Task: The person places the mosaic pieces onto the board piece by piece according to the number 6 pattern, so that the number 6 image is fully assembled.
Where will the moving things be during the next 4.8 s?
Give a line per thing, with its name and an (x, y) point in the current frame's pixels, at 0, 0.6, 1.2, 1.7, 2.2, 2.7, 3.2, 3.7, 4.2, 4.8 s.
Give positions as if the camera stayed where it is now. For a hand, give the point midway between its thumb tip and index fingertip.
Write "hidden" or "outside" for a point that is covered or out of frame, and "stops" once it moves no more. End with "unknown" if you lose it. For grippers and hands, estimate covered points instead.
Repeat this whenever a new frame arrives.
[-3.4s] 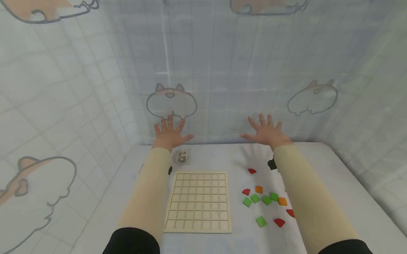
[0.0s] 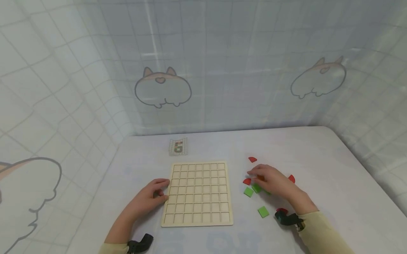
red quarter-circle mosaic piece: (247, 182) (247, 181) (248, 183) (247, 182) (234, 174) (217, 172) (208, 172) (206, 174) stops
right hand: (242, 180) (238, 187) (238, 188) (238, 186) (225, 179) (207, 177) (197, 177) (196, 178) (202, 178) (230, 182)

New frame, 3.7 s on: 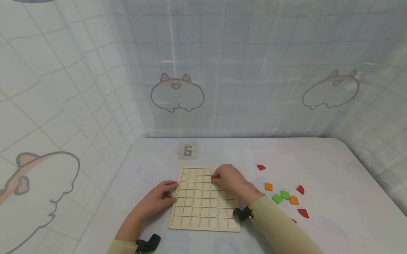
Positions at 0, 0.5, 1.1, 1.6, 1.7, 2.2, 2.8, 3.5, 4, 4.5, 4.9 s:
orange square mosaic piece: (294, 200) (294, 200) (294, 200) (294, 200) (294, 200) (294, 200) (294, 199) (295, 198) (288, 192) (261, 177) (242, 173)
right hand: (204, 182) (211, 181) (238, 187) (262, 192) (266, 193) (279, 200) (286, 204) (287, 202) (278, 195) (254, 182) (234, 177)

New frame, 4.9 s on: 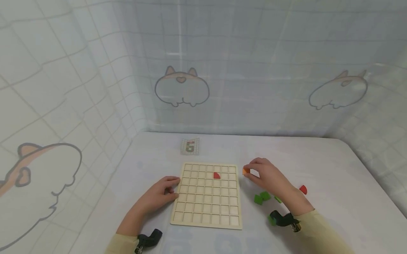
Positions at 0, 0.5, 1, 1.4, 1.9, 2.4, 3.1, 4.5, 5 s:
orange square mosaic piece: (246, 171) (226, 170) (213, 173) (210, 174) stops
right hand: (238, 175) (217, 174) (203, 175) (200, 176) (199, 178) (201, 175) (217, 180) (277, 197) (291, 202)

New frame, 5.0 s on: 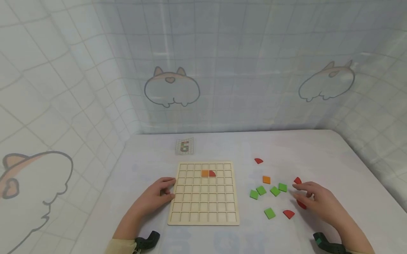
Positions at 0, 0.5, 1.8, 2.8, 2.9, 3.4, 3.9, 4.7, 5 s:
red quarter-circle mosaic piece: (301, 205) (301, 203) (294, 202) (266, 185) (260, 183) (234, 176) (213, 172) (197, 173) (197, 174)
right hand: (286, 195) (291, 205) (288, 206) (261, 190) (254, 188) (228, 179) (205, 177) (189, 176) (189, 177)

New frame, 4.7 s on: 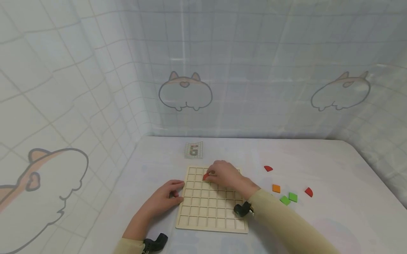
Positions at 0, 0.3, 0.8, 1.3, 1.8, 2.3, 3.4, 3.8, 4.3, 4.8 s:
right hand: (198, 179) (198, 181) (199, 180) (198, 181) (205, 177) (228, 182) (263, 210) (268, 218) (271, 228) (270, 226)

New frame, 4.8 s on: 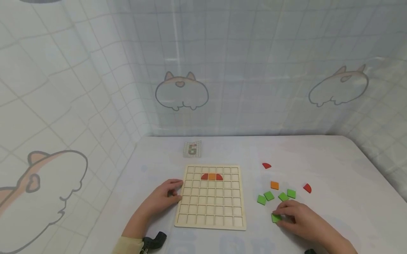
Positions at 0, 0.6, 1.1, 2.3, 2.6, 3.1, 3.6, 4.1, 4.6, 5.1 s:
green square mosaic piece: (277, 218) (265, 210) (243, 194) (210, 183) (205, 183) stops
right hand: (267, 223) (257, 216) (237, 198) (202, 186) (196, 187) (195, 189) (195, 188) (199, 186) (196, 189) (206, 183)

